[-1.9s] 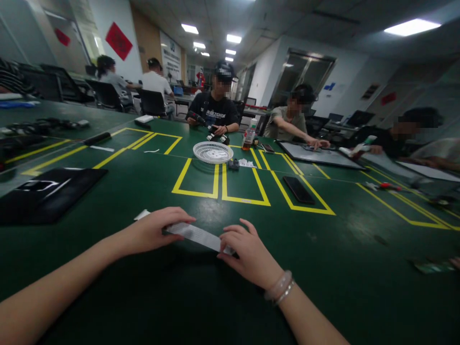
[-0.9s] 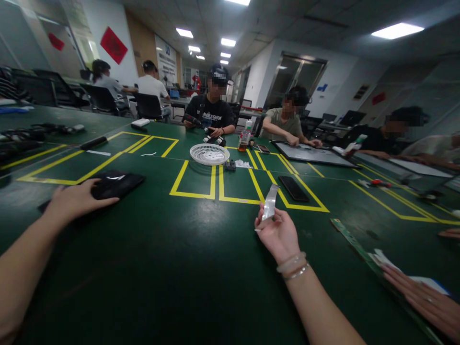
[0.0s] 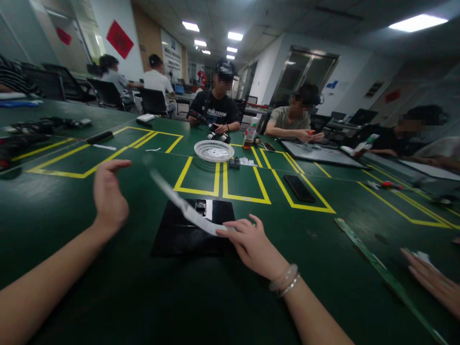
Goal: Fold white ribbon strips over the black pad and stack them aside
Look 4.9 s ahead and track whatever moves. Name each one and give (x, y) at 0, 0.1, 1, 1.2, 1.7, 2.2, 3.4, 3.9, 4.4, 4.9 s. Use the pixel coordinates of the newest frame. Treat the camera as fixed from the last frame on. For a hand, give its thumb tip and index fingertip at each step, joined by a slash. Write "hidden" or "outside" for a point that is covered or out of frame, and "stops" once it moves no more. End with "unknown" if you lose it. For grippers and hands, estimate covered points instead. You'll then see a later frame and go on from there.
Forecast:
white ribbon strip: (184, 207) (174, 235) (178, 237) (178, 237) (127, 189) (76, 189) (182, 221) (187, 223) (206, 200) (291, 182)
glossy black pad: (194, 228) (194, 228) (195, 227) (192, 227) (129, 177) (56, 189) (63, 191) (61, 189) (119, 206) (199, 229)
right hand: (237, 238)/(218, 230) (236, 242)/(217, 238) (236, 235)/(222, 231) (237, 233)/(222, 227) (236, 233)/(223, 226) (236, 235)/(224, 227) (227, 241)/(215, 228) (231, 238)/(218, 230) (240, 222)/(239, 207) (289, 204)/(282, 203)

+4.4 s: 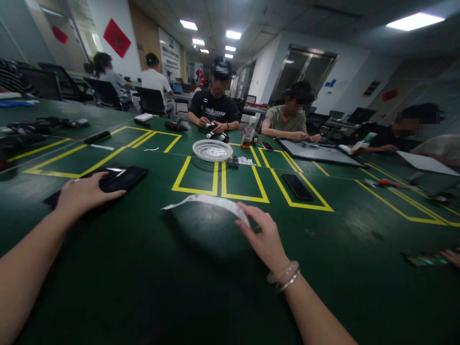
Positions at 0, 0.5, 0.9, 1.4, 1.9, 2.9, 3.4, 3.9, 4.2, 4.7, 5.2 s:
white ribbon strip: (205, 199) (289, 180) (283, 187) (185, 235) (183, 238) (83, 187) (92, 184) (167, 207) (186, 226) (217, 183) (265, 180)
glossy black pad: (118, 206) (197, 228) (200, 229) (196, 228) (196, 228) (65, 187) (65, 190) stops
right hand: (239, 221)/(237, 206) (287, 202)/(280, 201) (276, 203)/(278, 191) (226, 244)/(212, 239) (231, 233)/(219, 223) (233, 234)/(222, 225) (233, 234)/(222, 226) (229, 239)/(220, 218) (222, 253)/(216, 229) (261, 204)/(257, 201) (274, 208)/(274, 205)

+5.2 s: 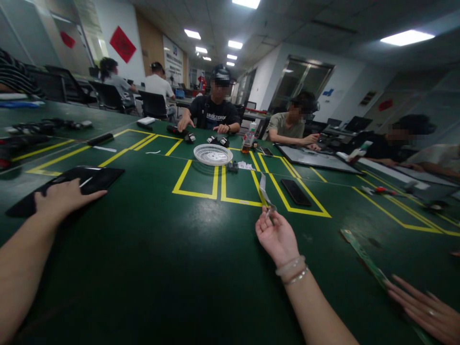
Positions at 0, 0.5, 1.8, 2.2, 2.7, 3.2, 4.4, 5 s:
white ribbon strip: (263, 185) (267, 188) (187, 195) (171, 234) (172, 237) (170, 240) (182, 240) (158, 204)
glossy black pad: (66, 190) (156, 193) (196, 230) (196, 230) (196, 230) (196, 230) (196, 230) (171, 191)
left hand: (103, 192)/(88, 197) (155, 206)/(154, 185) (182, 245)/(203, 239) (192, 255)/(200, 243) (190, 249)/(199, 244) (193, 243)/(197, 245) (193, 263)/(203, 223) (172, 212)/(172, 187)
right hand: (271, 212)/(271, 209) (278, 211)/(272, 207) (227, 235)/(216, 227) (224, 244)/(217, 240) (219, 250)/(209, 242) (223, 247)/(210, 244) (214, 253)/(204, 240) (236, 227)/(230, 212)

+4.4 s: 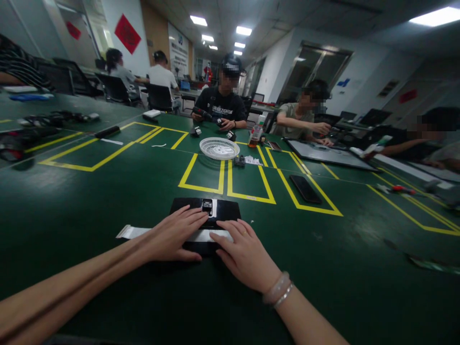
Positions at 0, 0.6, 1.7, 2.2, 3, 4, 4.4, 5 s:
white ribbon strip: (188, 235) (164, 198) (79, 177) (160, 203) (189, 230) (268, 174) (242, 175) (201, 178)
glossy black pad: (203, 225) (178, 185) (52, 186) (52, 186) (52, 186) (127, 181) (204, 220) (203, 224)
left hand: (200, 258)/(210, 219) (178, 206)/(179, 181) (97, 179)/(78, 190) (165, 205)/(173, 192) (192, 231)/(200, 221) (137, 189)/(137, 176) (195, 245)/(208, 217) (197, 243)/(205, 234)
right hand: (221, 249)/(211, 236) (245, 224)/(239, 208) (238, 232)/(231, 229) (233, 241)/(223, 229) (232, 244)/(229, 240) (278, 202)/(276, 200) unknown

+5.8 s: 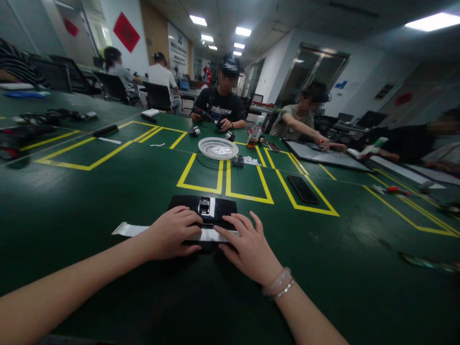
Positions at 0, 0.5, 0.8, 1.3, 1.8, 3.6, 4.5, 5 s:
white ribbon strip: (175, 233) (182, 234) (160, 199) (159, 190) (164, 189) (84, 194) (195, 218) (202, 217)
glossy black pad: (201, 223) (201, 224) (178, 190) (173, 183) (177, 183) (37, 187) (37, 187) hidden
left hand: (195, 246)/(200, 234) (197, 251)/(208, 214) (179, 207)/(178, 182) (174, 200)/(171, 177) (176, 198)/(180, 174) (109, 189)/(96, 188) (132, 187)/(122, 178) unknown
right hand: (222, 245)/(214, 231) (227, 238)/(220, 223) (231, 235)/(223, 223) (230, 237)/(222, 226) (229, 240)/(220, 229) (232, 240)/(222, 229) (240, 234)/(234, 221) (241, 236)/(237, 227)

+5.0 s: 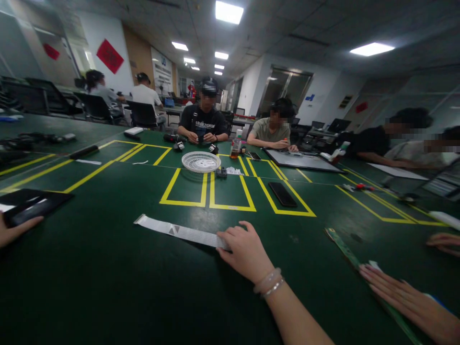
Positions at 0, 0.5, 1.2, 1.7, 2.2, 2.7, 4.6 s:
white ribbon strip: (181, 232) (213, 189) (257, 177) (180, 241) (177, 244) (174, 244) (53, 212)
glossy black pad: hidden hidden (192, 236) (192, 233) (192, 233) (193, 233) (15, 209)
right hand: (220, 246)/(217, 238) (247, 209)/(244, 206) (231, 219)/(232, 210) (217, 250)/(213, 237) (210, 254)/(206, 248) (211, 249)/(206, 241) (215, 246)/(209, 243)

